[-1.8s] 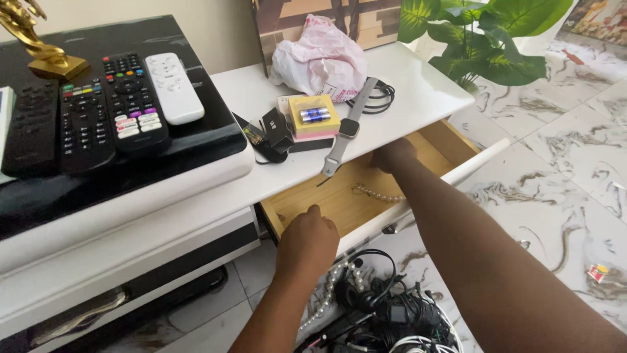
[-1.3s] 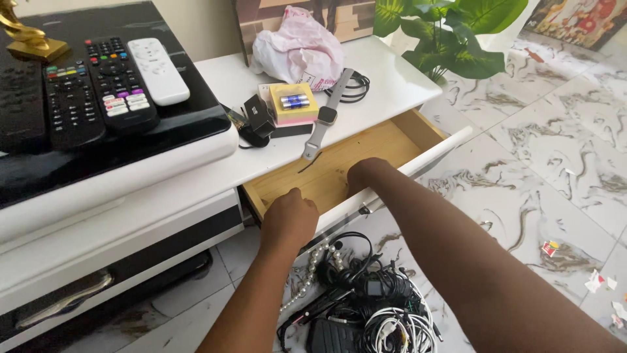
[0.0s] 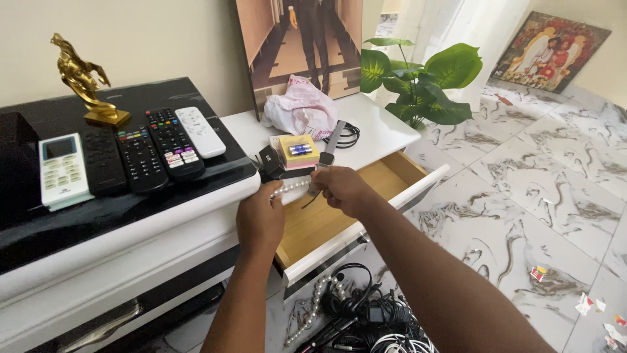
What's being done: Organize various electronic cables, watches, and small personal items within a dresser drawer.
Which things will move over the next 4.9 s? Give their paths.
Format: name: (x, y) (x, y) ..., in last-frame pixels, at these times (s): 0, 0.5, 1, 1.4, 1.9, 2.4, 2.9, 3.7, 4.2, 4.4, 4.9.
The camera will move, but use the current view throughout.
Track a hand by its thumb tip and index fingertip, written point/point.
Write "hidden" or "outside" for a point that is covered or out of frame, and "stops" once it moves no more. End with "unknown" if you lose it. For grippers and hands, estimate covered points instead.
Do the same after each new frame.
short pearl bracelet: (291, 186) (289, 182) (281, 190) (283, 189) (274, 191) (276, 190) (272, 190) stops
left hand: (282, 197)/(282, 185) (270, 201)/(269, 186) (274, 206)/(272, 189) (277, 212)/(273, 189) (273, 220)/(269, 196) (265, 222)/(263, 197) (265, 221)/(263, 197) (298, 214)/(290, 196) (359, 227)/(353, 211) (375, 258)/(368, 235) (397, 306)/(383, 295)
right hand: (313, 174)/(314, 180) (313, 168)/(312, 175) (289, 183)/(293, 177) (290, 184)/(297, 184) (292, 184)/(297, 183) (290, 185)/(296, 176) (293, 185)/(293, 177) (331, 182)/(329, 180) (383, 204)/(377, 200) (397, 229)/(388, 226) (430, 272)/(417, 265)

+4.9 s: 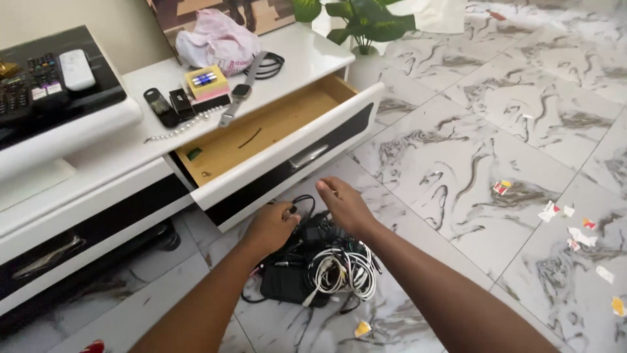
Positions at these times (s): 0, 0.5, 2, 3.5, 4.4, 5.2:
flat black case: (289, 283) (289, 283) (297, 284) (251, 148) (207, 149) (210, 156)
left hand: (299, 222)/(292, 215) (282, 230)/(280, 235) (268, 248)/(260, 263) (189, 153)/(194, 147) (170, 143)/(160, 145) (183, 156)/(183, 150)
right hand: (318, 185)/(320, 184) (292, 238)/(298, 228) (321, 285)/(325, 282) (271, 146)/(273, 114) (207, 126)/(210, 140) (188, 136)/(190, 146)

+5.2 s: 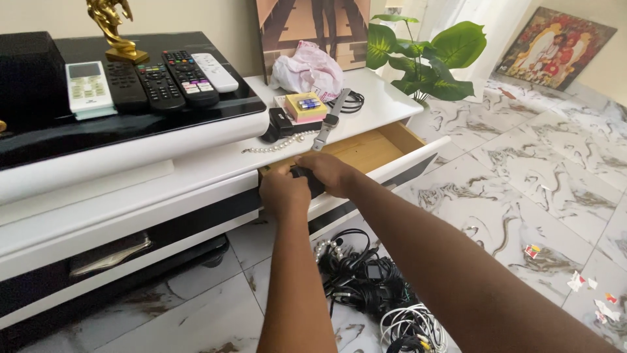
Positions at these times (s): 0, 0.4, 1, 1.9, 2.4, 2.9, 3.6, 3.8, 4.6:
flat black case: (307, 180) (289, 179) (285, 177) (280, 172) stops
pair of blue batteries: (309, 103) (309, 103) (309, 103) (309, 103) (309, 103) (314, 95) hidden hidden (355, 111)
stack of sticky notes and small boxes: (305, 110) (305, 110) (305, 110) (305, 110) (307, 107) (302, 99) (308, 100) (302, 102) (300, 93)
left hand: (298, 178)/(293, 171) (296, 192)/(293, 186) (295, 193)/(298, 199) (305, 177)/(308, 173) (319, 122)/(301, 98) (320, 111)/(302, 100) (312, 122)/(294, 96) (312, 120)/(293, 95) (306, 116)/(300, 100)
right hand: (297, 158)/(292, 168) (296, 183)/(293, 173) (290, 192)/(291, 169) (306, 167)/(299, 164) (329, 115)/(327, 100) (318, 103)/(317, 91) (342, 104)/(344, 94) (313, 89)/(321, 105) (301, 89)/(317, 88)

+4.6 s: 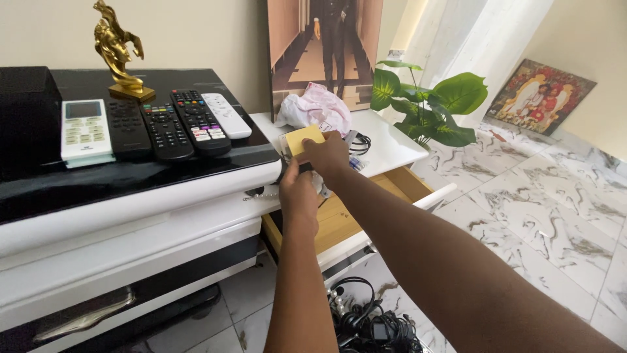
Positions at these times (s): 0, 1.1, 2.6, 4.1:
stack of sticky notes and small boxes: (304, 145) (358, 197) (314, 204) (315, 213)
left hand: (311, 174)/(304, 155) (323, 190)/(328, 201) (322, 210)/(321, 205) (312, 201)/(310, 196)
right hand: (305, 142)/(321, 140) (372, 183)/(371, 186) (309, 202)/(310, 201) (310, 209)/(312, 210)

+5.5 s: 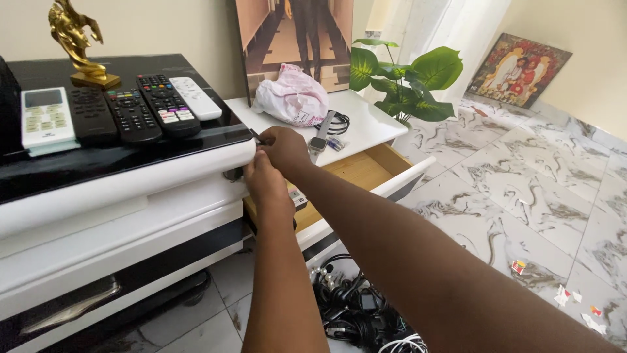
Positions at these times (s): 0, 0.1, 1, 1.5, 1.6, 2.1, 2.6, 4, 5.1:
small black box with white logo: (258, 138) (256, 134) (305, 182) (291, 183) (290, 182) (284, 187) (290, 191) (290, 199) (281, 191)
left hand: (259, 152)/(262, 144) (260, 149)/(264, 143) (295, 178)/(290, 194) (291, 191)/(288, 192) (294, 190)/(291, 192) (293, 192)/(296, 191) (281, 193)/(287, 191) (276, 188)/(283, 191) (262, 183)/(263, 174)
right hand: (256, 149)/(261, 138) (260, 146)/(263, 133) (311, 187)/(307, 174) (300, 189)/(295, 178) (299, 186)/(294, 178) (293, 189)/(287, 181) (297, 184)/(291, 184) (300, 198)/(292, 191) (306, 191)/(306, 182)

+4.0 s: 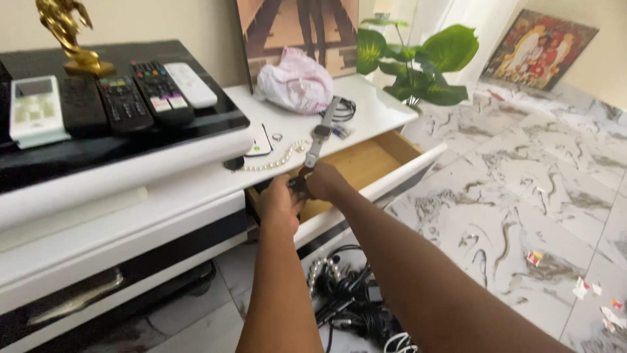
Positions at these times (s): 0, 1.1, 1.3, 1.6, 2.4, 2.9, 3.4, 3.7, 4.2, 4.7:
white pocket device with green dot: (259, 142) (259, 142) (259, 142) hidden hidden (264, 115) (329, 157) (317, 176) (303, 176) (290, 176)
left hand: (283, 173)/(291, 177) (268, 168)/(270, 159) (248, 163)/(245, 153) (219, 173)/(214, 156) (232, 144)/(242, 136) (246, 150)/(247, 138) (298, 162)/(303, 162) (295, 179)/(302, 178) (298, 181)/(303, 170) (287, 180)/(291, 177)
right hand: (308, 184)/(300, 178) (315, 177)/(314, 167) (294, 155)/(297, 149) (249, 136)/(252, 124) (249, 142)/(247, 131) (273, 101)/(270, 93) (336, 141)/(329, 144) (328, 170)/(326, 166) (301, 173)/(300, 173) (302, 176)/(300, 169)

